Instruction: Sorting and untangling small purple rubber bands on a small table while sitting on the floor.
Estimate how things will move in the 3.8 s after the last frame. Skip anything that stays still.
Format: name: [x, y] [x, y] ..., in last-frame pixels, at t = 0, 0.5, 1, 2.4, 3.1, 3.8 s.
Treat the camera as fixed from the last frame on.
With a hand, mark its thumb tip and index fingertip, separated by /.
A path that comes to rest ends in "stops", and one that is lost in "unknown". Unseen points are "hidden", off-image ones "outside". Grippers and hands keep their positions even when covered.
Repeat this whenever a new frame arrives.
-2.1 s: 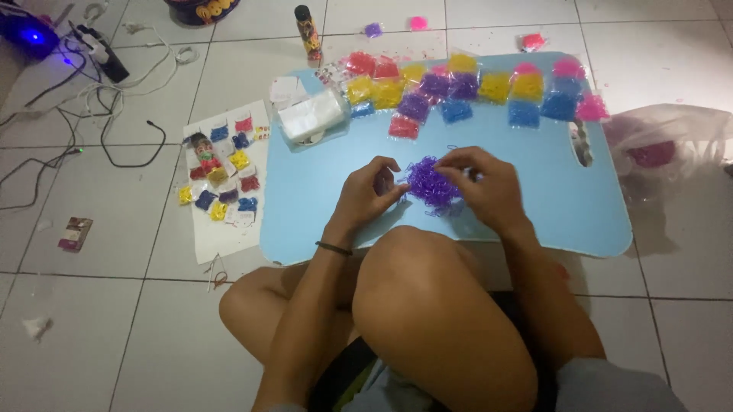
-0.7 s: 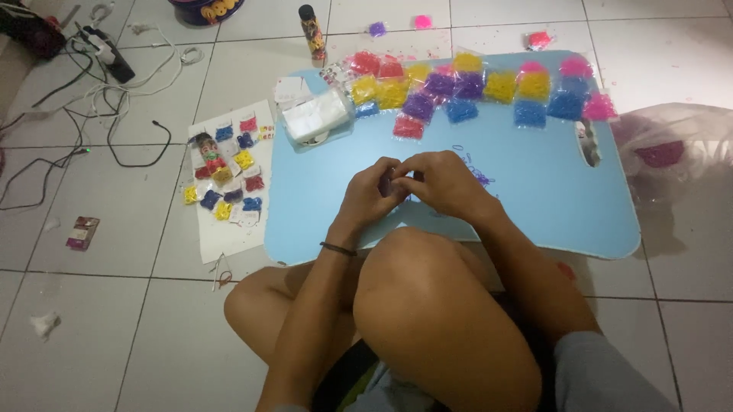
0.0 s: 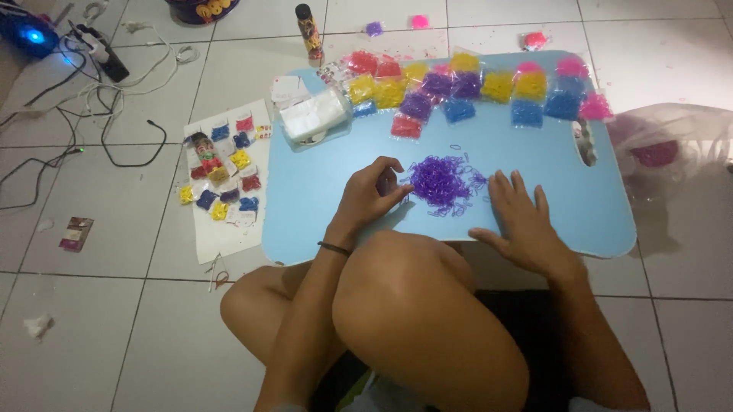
right hand: [474, 228]/[491, 180] [438, 187]/[462, 149] [458, 181]/[458, 174] [481, 168]/[477, 164] [396, 186]/[397, 180] [390, 181]/[388, 177]

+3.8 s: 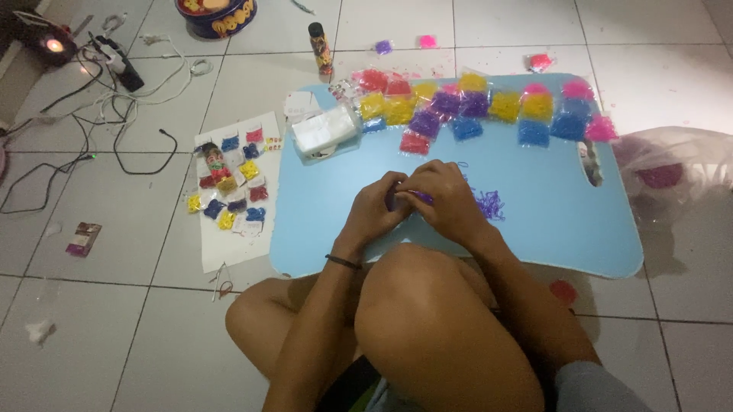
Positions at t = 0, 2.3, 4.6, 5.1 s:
small clear plastic bag: [395, 196] [401, 187] stops
left hand: [414, 202]/[410, 184] [410, 197]/[407, 172] [405, 187]/[401, 171] [406, 183]/[402, 168]
right hand: [400, 196]/[398, 192] outside unknown

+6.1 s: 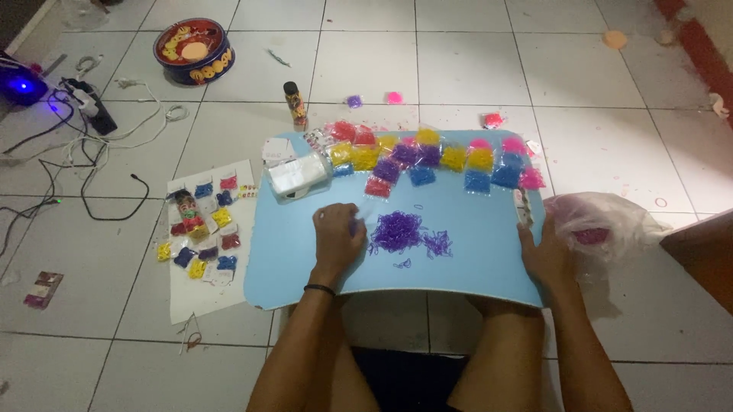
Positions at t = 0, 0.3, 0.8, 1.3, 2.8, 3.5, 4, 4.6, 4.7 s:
right hand: [525, 220]/[548, 216] [524, 223]/[545, 219] [530, 226]/[552, 213] [528, 216]/[556, 211] [531, 223]/[553, 210] [535, 226]/[556, 213] [535, 227]/[556, 216] [515, 226]/[530, 208] [484, 229]/[493, 215]

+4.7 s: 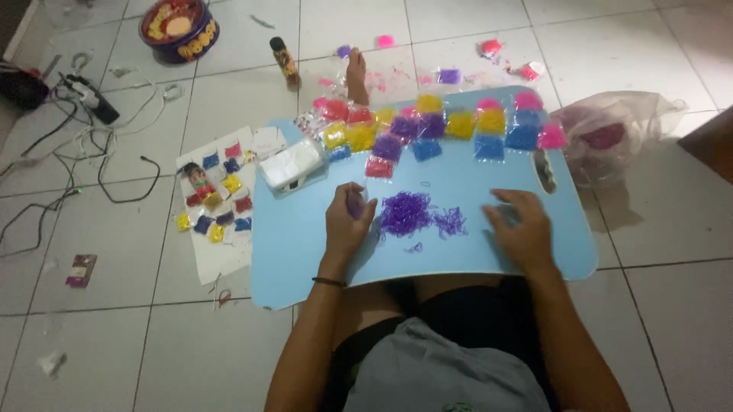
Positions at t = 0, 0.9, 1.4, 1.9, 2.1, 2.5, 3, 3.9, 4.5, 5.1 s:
small clear plastic bag: [356, 204] [359, 206] [379, 236] [379, 236] [379, 235] [379, 236] [381, 239] [387, 245] stops
left hand: [374, 200]/[361, 192] [381, 205]/[366, 193] [400, 235]/[388, 223] [399, 236]/[387, 222] [398, 235]/[387, 222] [397, 236]/[387, 221] [401, 241]/[390, 225] [409, 253]/[397, 234] stops
right hand: [491, 203]/[501, 187] [458, 222]/[459, 222] [470, 223]/[474, 223] [473, 220]/[471, 216] [472, 222]/[472, 213] [473, 222]/[470, 216] [455, 215]/[455, 208] [399, 241]/[390, 237] [401, 242]/[394, 237] [409, 237]/[393, 231]

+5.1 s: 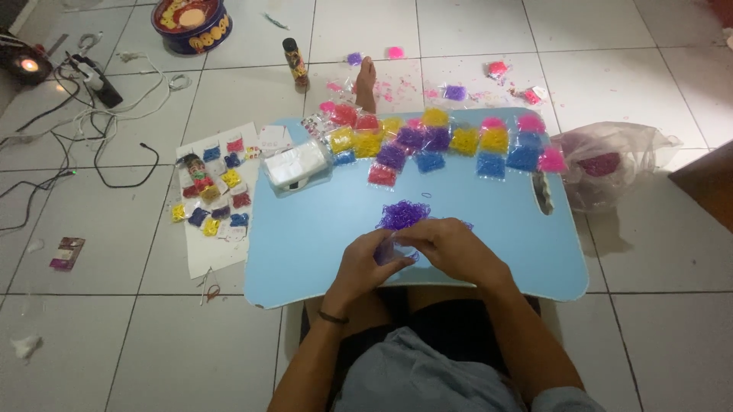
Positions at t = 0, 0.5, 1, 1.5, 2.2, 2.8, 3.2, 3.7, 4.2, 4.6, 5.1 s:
right hand: [410, 244]/[395, 237] [408, 246]/[394, 236] [406, 246]/[390, 241] [396, 256]/[395, 249] [394, 215]/[394, 223] [374, 221]/[380, 221] [369, 232]/[371, 231] [387, 250]/[380, 231] [399, 251]/[402, 238] [392, 271]/[387, 253] [387, 267]/[376, 248]

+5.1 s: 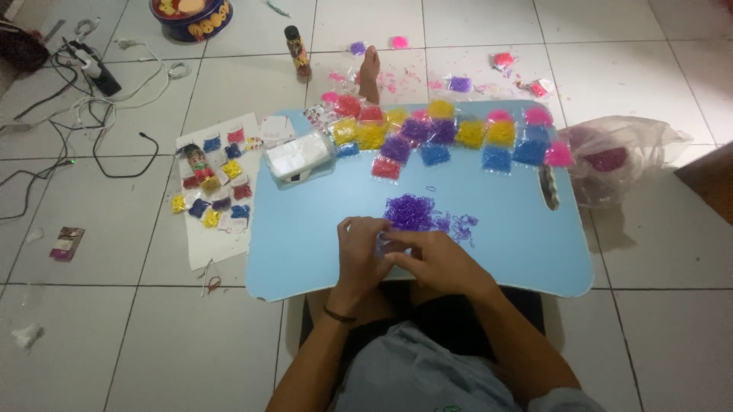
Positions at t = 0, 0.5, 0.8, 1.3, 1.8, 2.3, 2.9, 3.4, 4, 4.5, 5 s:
left hand: [405, 247]/[394, 227] [409, 250]/[396, 231] [400, 241]/[393, 231] [395, 238]/[386, 227] [395, 231]/[385, 219] [395, 233]/[382, 220] stops
right hand: [389, 260]/[377, 241] [384, 275]/[386, 262] [409, 257]/[397, 239] [450, 243]/[457, 212] [462, 231]/[456, 221] [472, 236]/[470, 228] [474, 229]/[474, 228] [489, 224]/[483, 213] [477, 231]/[479, 229] [480, 229]/[477, 221] [477, 233]/[478, 228]

